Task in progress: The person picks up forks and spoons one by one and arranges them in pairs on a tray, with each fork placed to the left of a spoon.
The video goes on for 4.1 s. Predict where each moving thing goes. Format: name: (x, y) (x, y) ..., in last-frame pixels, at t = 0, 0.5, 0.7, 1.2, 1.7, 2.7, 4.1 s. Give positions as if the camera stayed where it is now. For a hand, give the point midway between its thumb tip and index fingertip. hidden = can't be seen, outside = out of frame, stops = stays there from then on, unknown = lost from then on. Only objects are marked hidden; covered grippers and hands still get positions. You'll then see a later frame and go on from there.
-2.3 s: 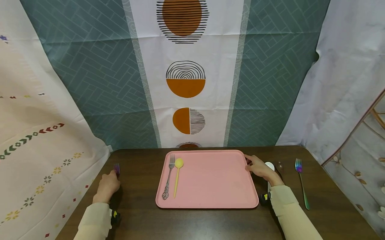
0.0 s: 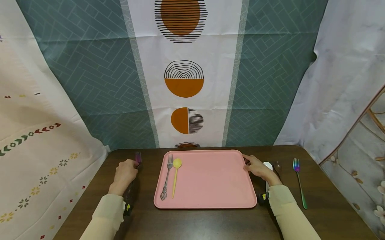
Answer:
purple metal fork with ornate handle: (138, 164) (140, 165) (141, 164) (144, 163) (148, 161) (162, 170) (185, 173)
left hand: (134, 168) (136, 167) (137, 168) (139, 166) (144, 164) (163, 162) (187, 165)

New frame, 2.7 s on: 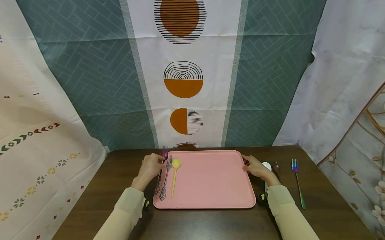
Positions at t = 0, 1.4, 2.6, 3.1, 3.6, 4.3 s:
purple metal fork with ornate handle: (161, 170) (185, 173) (191, 176) stops
left hand: (163, 162) (186, 166) (191, 170) stops

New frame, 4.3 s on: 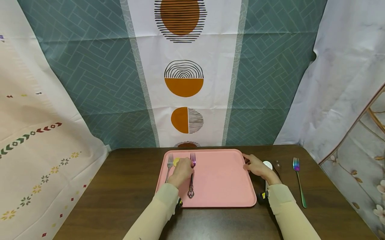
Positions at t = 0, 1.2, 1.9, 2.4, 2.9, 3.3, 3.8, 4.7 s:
left hand: (192, 170) (185, 159) (171, 154) (163, 154) (161, 159) (161, 163) (161, 165) (160, 166)

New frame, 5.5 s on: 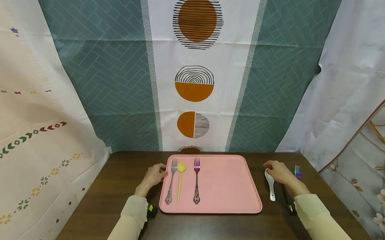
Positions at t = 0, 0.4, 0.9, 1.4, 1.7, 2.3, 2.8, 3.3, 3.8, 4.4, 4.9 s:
white ceramic soup spoon: (271, 183) (271, 183) (269, 180) (269, 180) (268, 179) (268, 179) (266, 174) (257, 173) (246, 173) (236, 174) (227, 175)

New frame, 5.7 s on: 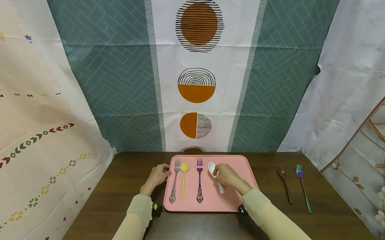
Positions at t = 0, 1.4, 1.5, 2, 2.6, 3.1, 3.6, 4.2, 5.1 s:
white ceramic soup spoon: (215, 175) (208, 181) stops
right hand: (213, 178) (206, 186) (206, 186) (206, 187) (205, 184) (208, 179) (214, 174) (226, 168) (244, 162)

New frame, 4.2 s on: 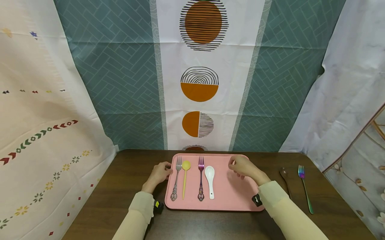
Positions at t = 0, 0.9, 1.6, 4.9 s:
right hand: (228, 168) (246, 162) (267, 164) unknown

